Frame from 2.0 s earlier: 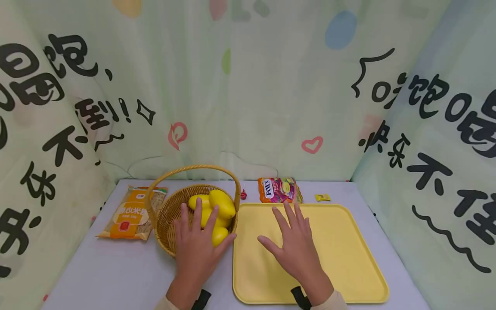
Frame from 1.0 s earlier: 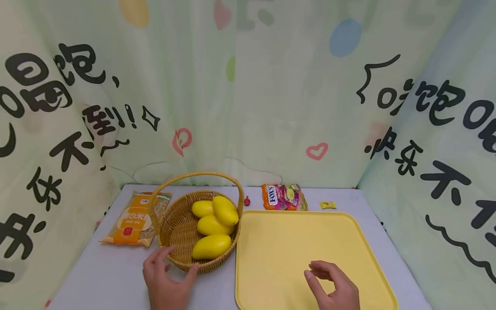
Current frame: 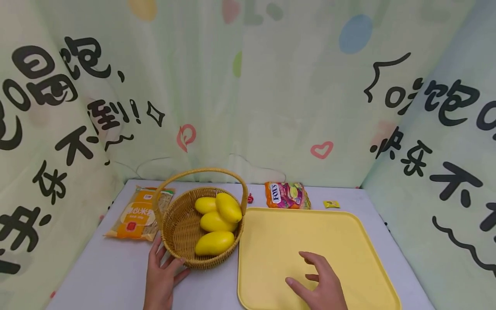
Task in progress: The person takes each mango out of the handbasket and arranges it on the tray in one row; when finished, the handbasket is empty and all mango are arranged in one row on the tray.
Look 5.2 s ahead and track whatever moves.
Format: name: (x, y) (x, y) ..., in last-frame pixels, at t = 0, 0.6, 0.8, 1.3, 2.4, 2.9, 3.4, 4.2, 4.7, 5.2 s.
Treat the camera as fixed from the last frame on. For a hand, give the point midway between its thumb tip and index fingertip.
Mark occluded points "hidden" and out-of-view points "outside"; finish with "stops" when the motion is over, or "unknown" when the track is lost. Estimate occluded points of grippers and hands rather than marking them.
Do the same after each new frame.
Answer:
yellow mango: (229, 208) (229, 208) (229, 208) (224, 203) (224, 206) (220, 211) (217, 218) (220, 223) (233, 229) (246, 231)
right hand: (297, 261) (243, 229) (229, 221) (218, 208) (226, 214) (219, 216) (217, 218) (218, 223) (231, 228) (244, 230)

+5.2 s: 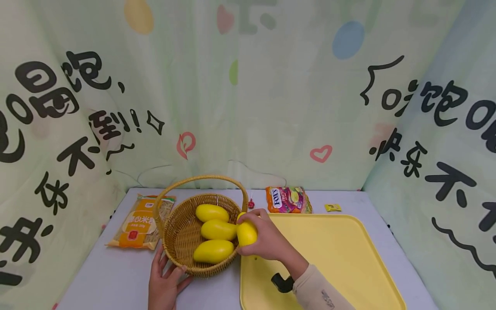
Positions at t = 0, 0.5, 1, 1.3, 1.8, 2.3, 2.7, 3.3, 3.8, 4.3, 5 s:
yellow mango: (247, 236) (261, 238) (271, 244) (269, 248) (262, 253) (257, 256) (257, 257) (256, 256) (251, 254) stops
right hand: (245, 236) (258, 238) (267, 243) (265, 245) (260, 250) (256, 254) (256, 253) (254, 253) (254, 251) (260, 249) (272, 245)

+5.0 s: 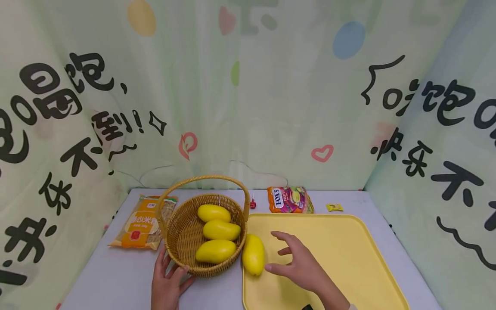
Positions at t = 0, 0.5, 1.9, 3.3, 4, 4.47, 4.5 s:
right hand: (274, 245) (258, 248) (218, 250) (213, 255) (213, 252) (213, 246) (213, 246)

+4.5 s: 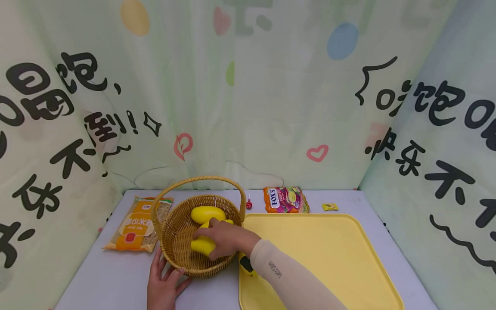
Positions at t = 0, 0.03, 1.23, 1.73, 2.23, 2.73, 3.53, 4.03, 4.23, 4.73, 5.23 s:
yellow mango: (207, 246) (207, 246) (227, 243) (255, 249) (281, 259) (291, 262) (283, 257) (279, 257) stops
right hand: (209, 247) (209, 247) (227, 240) (257, 236) (285, 242) (293, 246) (283, 241) (279, 243) stops

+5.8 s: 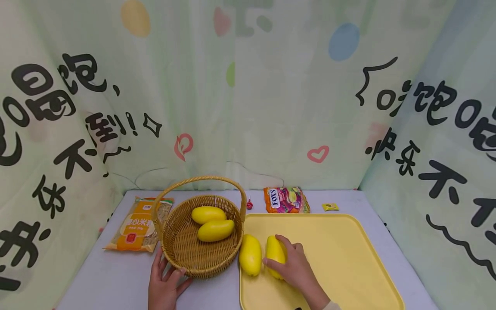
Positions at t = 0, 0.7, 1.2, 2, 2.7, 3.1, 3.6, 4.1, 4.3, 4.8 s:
yellow mango: (215, 231) (215, 231) (215, 231) (215, 231) (215, 231) (215, 231) (210, 233) (208, 233) (210, 239) (211, 243)
right hand: (277, 245) (285, 249) (298, 251) (275, 254) (225, 243) (217, 235) (214, 238) (214, 235) (218, 237) (217, 242)

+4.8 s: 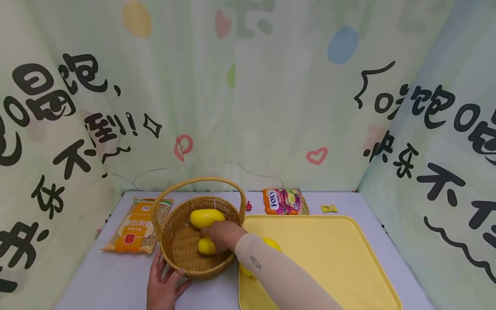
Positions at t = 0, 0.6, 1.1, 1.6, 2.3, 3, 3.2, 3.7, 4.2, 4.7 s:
yellow mango: (210, 245) (210, 243) (206, 240) (206, 237) (234, 246) (267, 258) (275, 258) (293, 257) (309, 258) (309, 255)
right hand: (216, 244) (218, 244) (213, 240) (213, 236) (237, 245) (268, 255) (276, 252) (294, 248) (308, 246) (311, 245)

